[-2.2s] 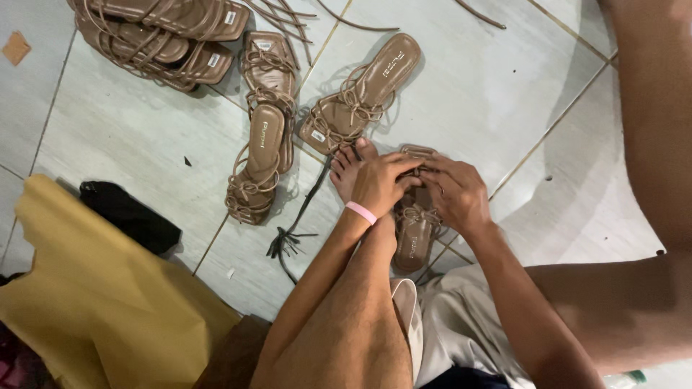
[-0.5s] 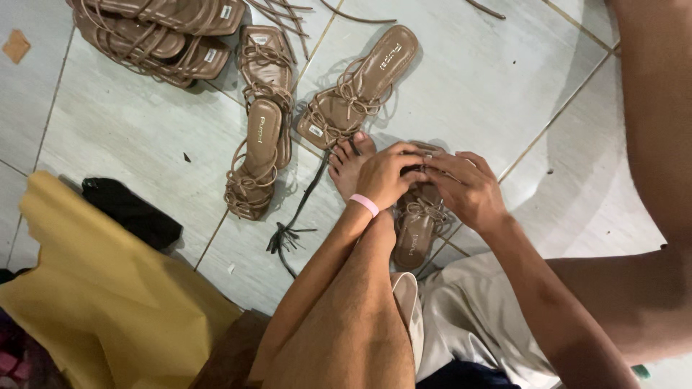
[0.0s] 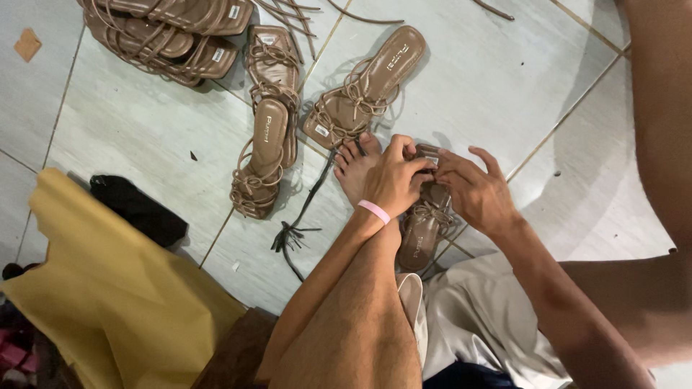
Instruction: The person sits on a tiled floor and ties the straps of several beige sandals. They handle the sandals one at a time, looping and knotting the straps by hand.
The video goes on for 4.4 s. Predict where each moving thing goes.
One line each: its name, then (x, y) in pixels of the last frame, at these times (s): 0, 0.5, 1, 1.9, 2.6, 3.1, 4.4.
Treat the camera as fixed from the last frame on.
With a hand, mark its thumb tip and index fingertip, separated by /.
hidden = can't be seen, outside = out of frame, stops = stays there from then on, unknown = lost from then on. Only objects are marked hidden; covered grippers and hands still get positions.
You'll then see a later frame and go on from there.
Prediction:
beige strappy sandal: (425, 210) (424, 210) (425, 209) (432, 217) (433, 223) (431, 223) (420, 225)
left hand: (424, 179)/(430, 166) (429, 184)/(434, 164) (422, 176)/(427, 165) (429, 172)/(418, 172) (430, 181)/(415, 178) (428, 174)/(413, 176) (426, 186)/(421, 179)
right hand: (452, 180)/(442, 179) (444, 185)/(439, 176) (454, 177)/(441, 175) (428, 184)/(436, 175) (425, 191)/(429, 178) (423, 187)/(428, 179) (420, 196)/(426, 184)

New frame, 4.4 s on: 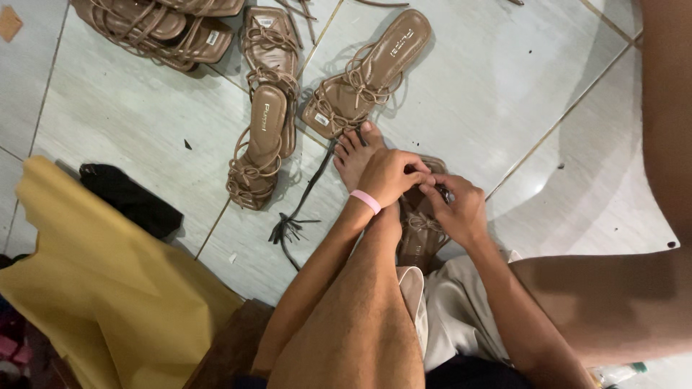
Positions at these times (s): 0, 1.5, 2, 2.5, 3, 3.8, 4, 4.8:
left hand: (430, 178)/(425, 171) (429, 164)/(413, 164) (431, 167)/(417, 164) (431, 151)/(416, 162) (431, 153)/(415, 159) (431, 148)/(414, 155) (429, 146)/(414, 153) (426, 175)/(434, 161)
right hand: (424, 188)/(431, 176) (425, 188)/(429, 171) (427, 182)/(434, 169) (426, 180)/(429, 164) (433, 174)/(431, 166) (439, 178)/(438, 175) stops

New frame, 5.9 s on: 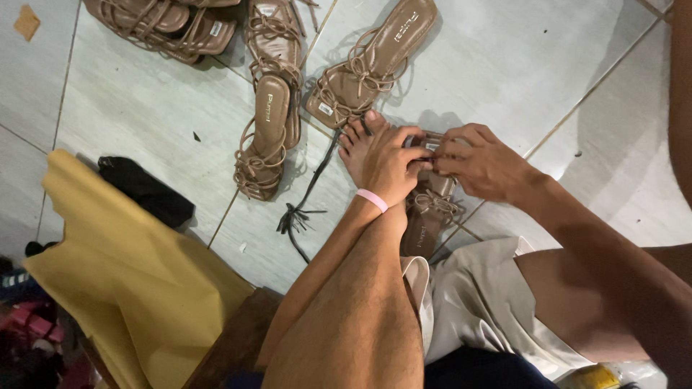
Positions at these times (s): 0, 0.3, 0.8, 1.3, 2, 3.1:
left hand: (421, 165)/(427, 157) (426, 171)/(430, 154) (419, 171)/(427, 163) (423, 165)/(421, 153) (420, 153)/(419, 151) (424, 152)/(413, 153)
right hand: (461, 173)/(436, 169) (449, 176)/(437, 163) (447, 184)/(431, 179) (450, 179)/(440, 173) (423, 169)/(430, 154) (424, 178)/(421, 165)

